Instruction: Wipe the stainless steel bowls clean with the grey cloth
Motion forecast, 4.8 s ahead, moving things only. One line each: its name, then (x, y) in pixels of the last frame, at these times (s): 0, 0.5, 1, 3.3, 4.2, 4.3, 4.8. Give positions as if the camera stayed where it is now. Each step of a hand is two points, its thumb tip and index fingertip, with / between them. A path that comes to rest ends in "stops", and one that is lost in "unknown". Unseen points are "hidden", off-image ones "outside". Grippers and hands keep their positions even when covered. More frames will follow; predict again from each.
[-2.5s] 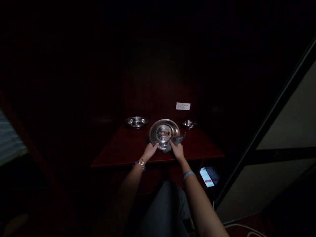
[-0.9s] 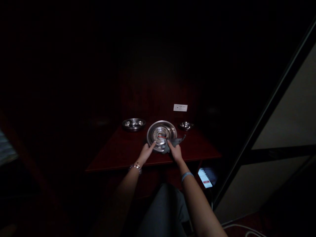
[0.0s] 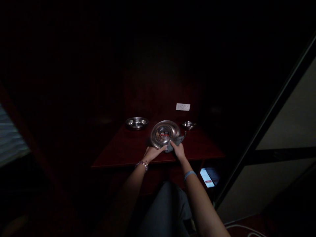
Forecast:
left hand: (165, 148)/(163, 143) (161, 143)/(160, 140) (160, 142)/(160, 139) unknown

